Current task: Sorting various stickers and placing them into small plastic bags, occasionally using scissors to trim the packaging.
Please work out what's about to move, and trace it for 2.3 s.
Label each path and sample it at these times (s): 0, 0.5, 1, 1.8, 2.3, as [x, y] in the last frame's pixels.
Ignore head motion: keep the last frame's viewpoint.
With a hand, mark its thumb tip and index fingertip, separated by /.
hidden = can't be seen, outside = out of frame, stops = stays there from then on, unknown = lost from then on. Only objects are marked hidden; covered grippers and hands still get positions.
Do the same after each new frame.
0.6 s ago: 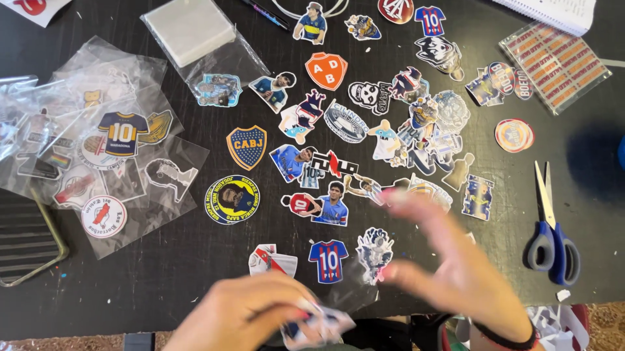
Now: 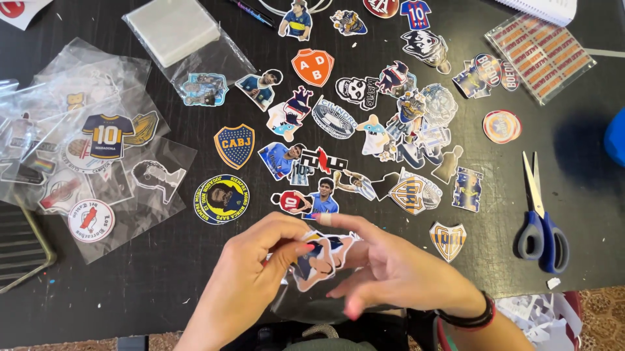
small stack of stickers: [320, 259] [315, 206] [376, 216] [356, 256] [354, 237]
small clear plastic bag: [308, 295] [334, 254] [314, 274] [343, 280] [340, 278]
left hand: [308, 244]/[310, 246] [301, 211]/[307, 203] [325, 228]/[322, 222] [321, 247]/[309, 238] [323, 242]/[297, 214]
right hand: [347, 291]/[320, 218] [350, 228]/[356, 185] [367, 229]/[384, 176] [341, 272]/[359, 207] [353, 249]/[369, 195]

